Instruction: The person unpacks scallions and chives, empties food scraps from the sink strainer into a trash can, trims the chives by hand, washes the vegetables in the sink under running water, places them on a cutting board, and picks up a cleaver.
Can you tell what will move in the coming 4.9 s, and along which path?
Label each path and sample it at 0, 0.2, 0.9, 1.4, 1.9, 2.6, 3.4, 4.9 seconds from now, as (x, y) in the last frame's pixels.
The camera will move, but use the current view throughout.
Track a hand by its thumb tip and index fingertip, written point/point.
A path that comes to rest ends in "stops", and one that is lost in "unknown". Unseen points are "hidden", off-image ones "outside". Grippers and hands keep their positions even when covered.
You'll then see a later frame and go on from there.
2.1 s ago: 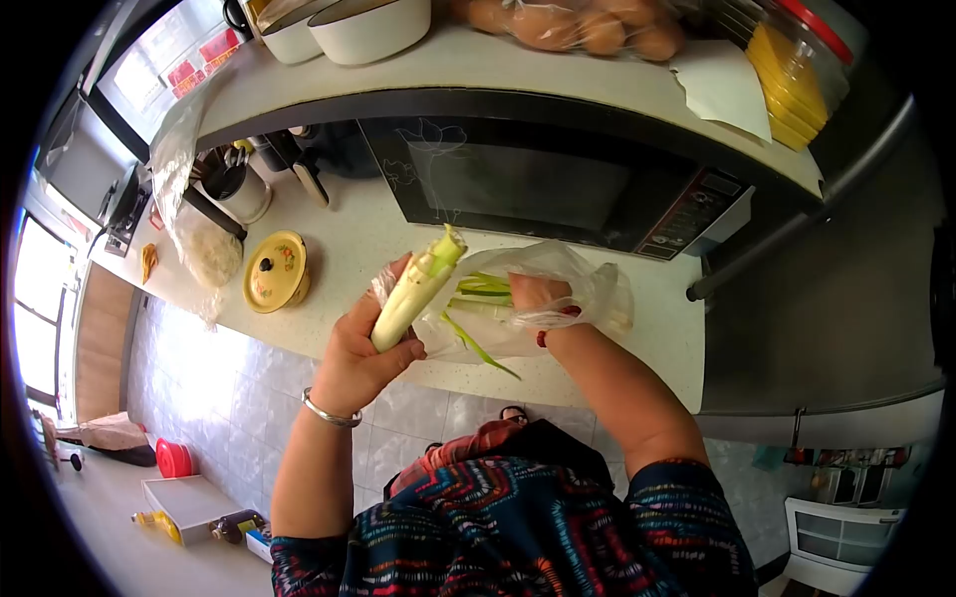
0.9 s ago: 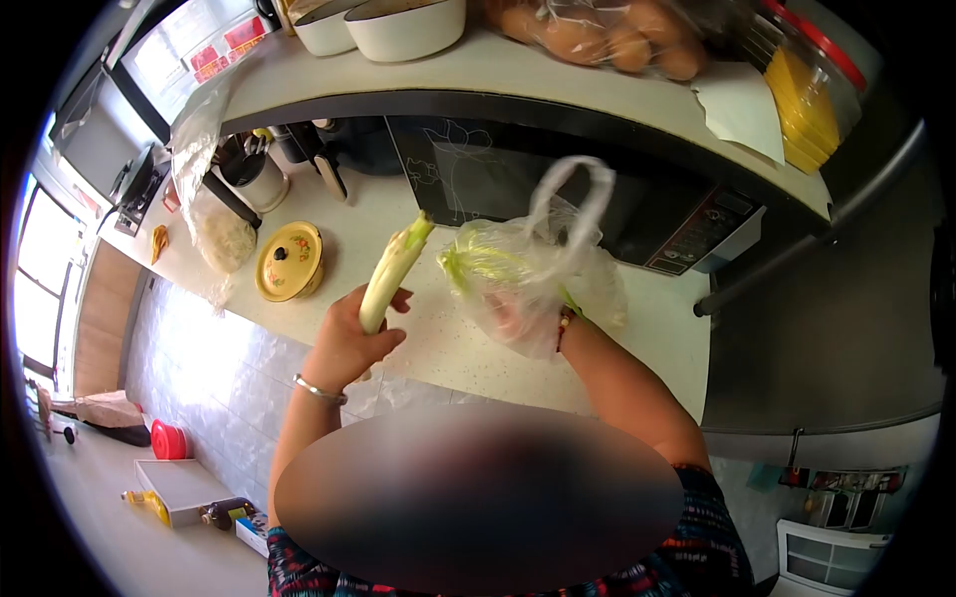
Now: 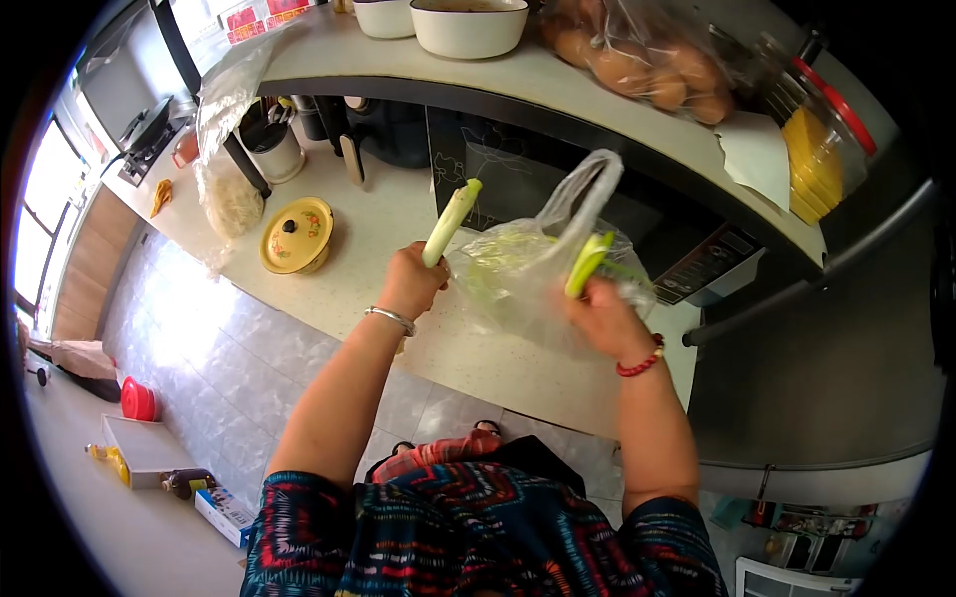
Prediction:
pale green scallion stalk: (450, 224) (435, 226) (357, 244) (273, 310) (183, 469) (162, 515) hidden hidden
white scallion stalk with curled green tip: (589, 264) (672, 263) (653, 196) (352, 307) (190, 462) (150, 511) hidden hidden
clear plastic bag with scallion leaves: (535, 276) (530, 272) (525, 257) stops
left hand: (446, 268)/(444, 264) (432, 264)/(431, 264) (381, 241)/(384, 240) (267, 290)/(271, 277) (172, 453)/(171, 448) (174, 519)/(173, 517) unknown
right hand: (557, 296)/(552, 291) (655, 262)/(650, 259) (809, 292)/(806, 269) (424, 338)/(404, 312) (447, 324)/(443, 304) (211, 346)/(211, 329) unknown

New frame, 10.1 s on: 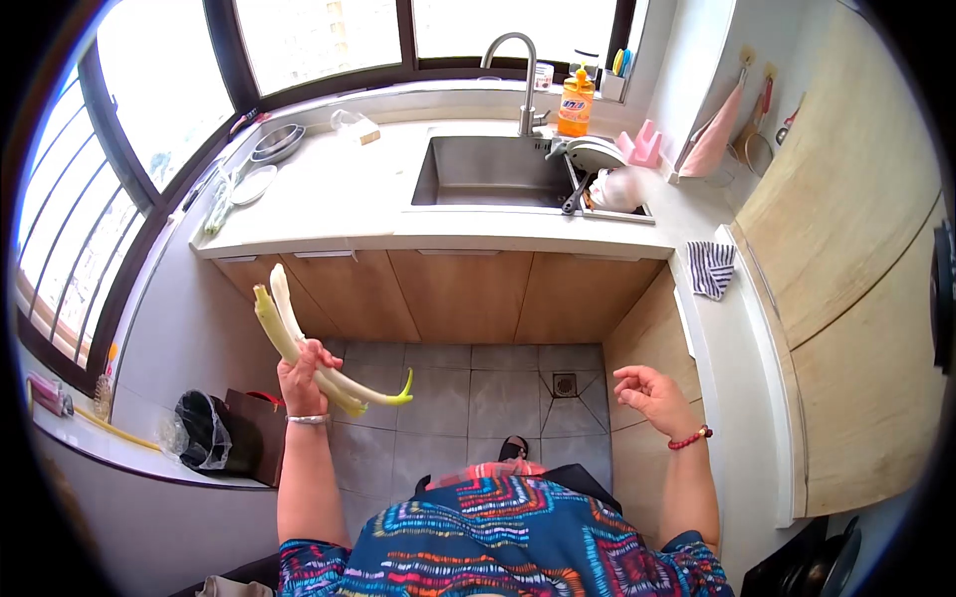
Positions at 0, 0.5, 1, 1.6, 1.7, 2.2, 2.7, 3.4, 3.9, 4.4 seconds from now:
pale green scallion stalk: (299, 358) (400, 210) (444, 142) (479, 157) (481, 158) (482, 152) (477, 168) (457, 149) (444, 148) (439, 148)
white scallion stalk with curled green tip: (314, 358) (418, 202) (449, 147) (484, 146) (487, 147) (480, 144) (475, 160) (464, 152) (450, 142) (446, 146)
left hand: (313, 338)/(315, 355) (354, 189)/(374, 195) (426, 135)/(439, 140) (486, 149)/(489, 161) (486, 151)/(489, 164) (486, 152)/(489, 156) (484, 161)/(484, 170) (446, 136)/(454, 137) (453, 139)/(453, 136) (444, 143)/(442, 140)
right hand: (625, 397)/(618, 382) (531, 234)/(522, 227) (481, 155)/(486, 136) (547, 113)/(556, 112) (545, 115)/(552, 115) (536, 118)/(539, 122) (496, 138)/(482, 149) (501, 159)/(502, 161) (484, 144)/(485, 147) (481, 140)/(481, 141)

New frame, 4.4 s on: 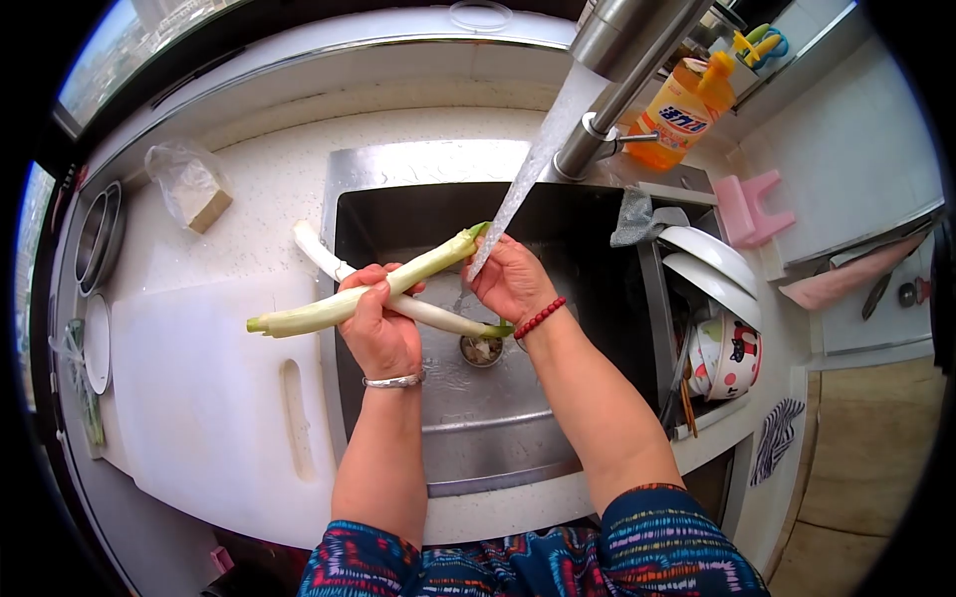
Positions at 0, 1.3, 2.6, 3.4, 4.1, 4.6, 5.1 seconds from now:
pale green scallion stalk: (370, 296) (428, 307) (491, 273) (437, 317) (368, 286) (362, 284) (364, 299)
white scallion stalk with curled green tip: (388, 298) (443, 270) (512, 267) (443, 301) (379, 280) (378, 271) (366, 283)
steel faucet lever: (638, 139) (638, 139) (638, 139) (638, 139) (638, 139) (630, 142) (601, 162)
left hand: (380, 287)/(375, 274) (442, 294)/(448, 280) (492, 330)/(493, 320) (439, 288)/(458, 272) (375, 264)/(393, 287) (341, 269)/(388, 289) (312, 271)/(366, 286)
right hand: (480, 234)/(478, 233) (449, 289)/(430, 230) (516, 193)/(502, 190) (422, 357)/(425, 352) (531, 285)/(531, 276) (627, 142)/(641, 129) (513, 286)/(518, 261)

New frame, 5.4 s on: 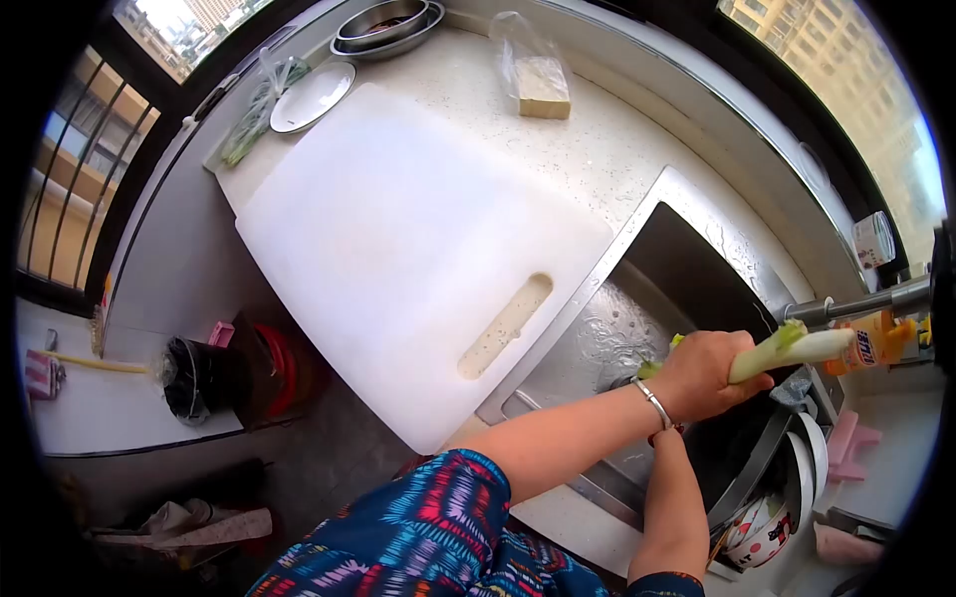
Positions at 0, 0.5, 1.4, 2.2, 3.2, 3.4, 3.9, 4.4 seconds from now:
pale green scallion stalk: (739, 366) (560, 260) (438, 215) stops
white scallion stalk with curled green tip: (762, 355) (581, 245) (435, 198) stops
metal sink strainer basket: (663, 390) (647, 398) (628, 443) (108, 370) (173, 375) (175, 380) (184, 388) (157, 370)
left hand: (762, 383)/(741, 362) (620, 300)/(593, 272) (637, 362)/(657, 404) (105, 372)/(104, 362) (179, 379)/(169, 369) (174, 377)/(178, 373) (181, 375)/(185, 376) (156, 364)/(168, 361)
right hand: (643, 397)/(654, 390) (661, 409)/(669, 402) (698, 418)/(670, 386) (560, 497)/(509, 479) (211, 328)/(198, 303) (221, 315)/(210, 293) (226, 301)/(216, 285) (212, 298)/(206, 280)

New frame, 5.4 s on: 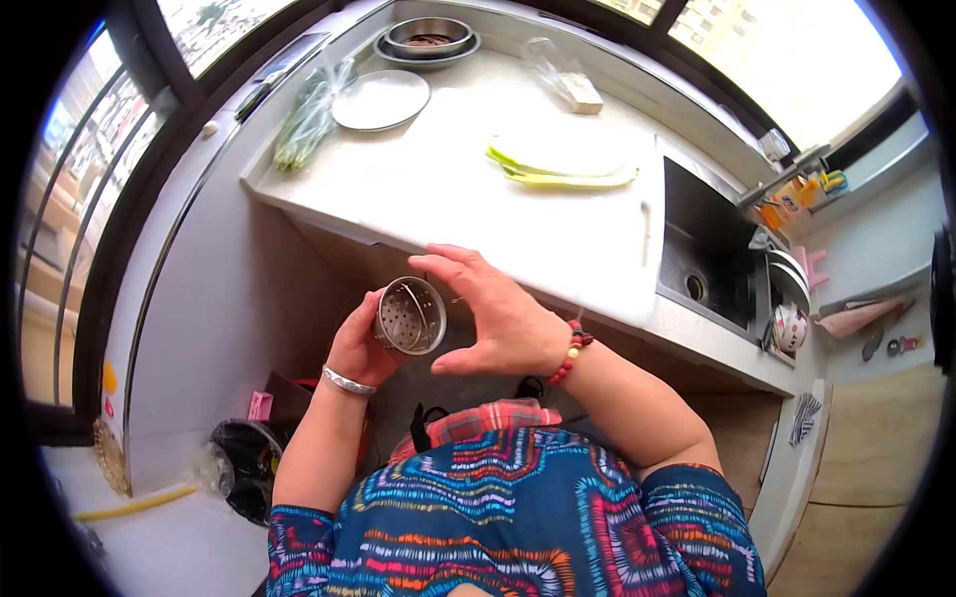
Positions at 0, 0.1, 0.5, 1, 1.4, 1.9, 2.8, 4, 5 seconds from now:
metal sink strainer basket: (409, 315) (497, 299) (746, 259) (698, 281) stops
plastic bag of chives: (311, 119) (311, 119) (311, 119) (311, 119) (311, 119) (311, 119) (311, 119) (309, 93) (467, 164)
left hand: (365, 293)/(407, 288) (451, 263)/(489, 260) (616, 267)/(607, 222) (610, 270)/(604, 224) (609, 266)/(597, 225) (557, 216)/(550, 174) (255, 93)/(253, 87) (300, 68)/(304, 67) (488, 169)/(505, 139)
right hand: (448, 355)/(429, 262) (499, 341)/(484, 254) (730, 258)/(737, 253) (697, 280)/(704, 286) (701, 258)/(710, 260) (670, 201)/(673, 192) (614, 225)/(641, 213) (610, 224)/(638, 213) (532, 126)/(531, 119)

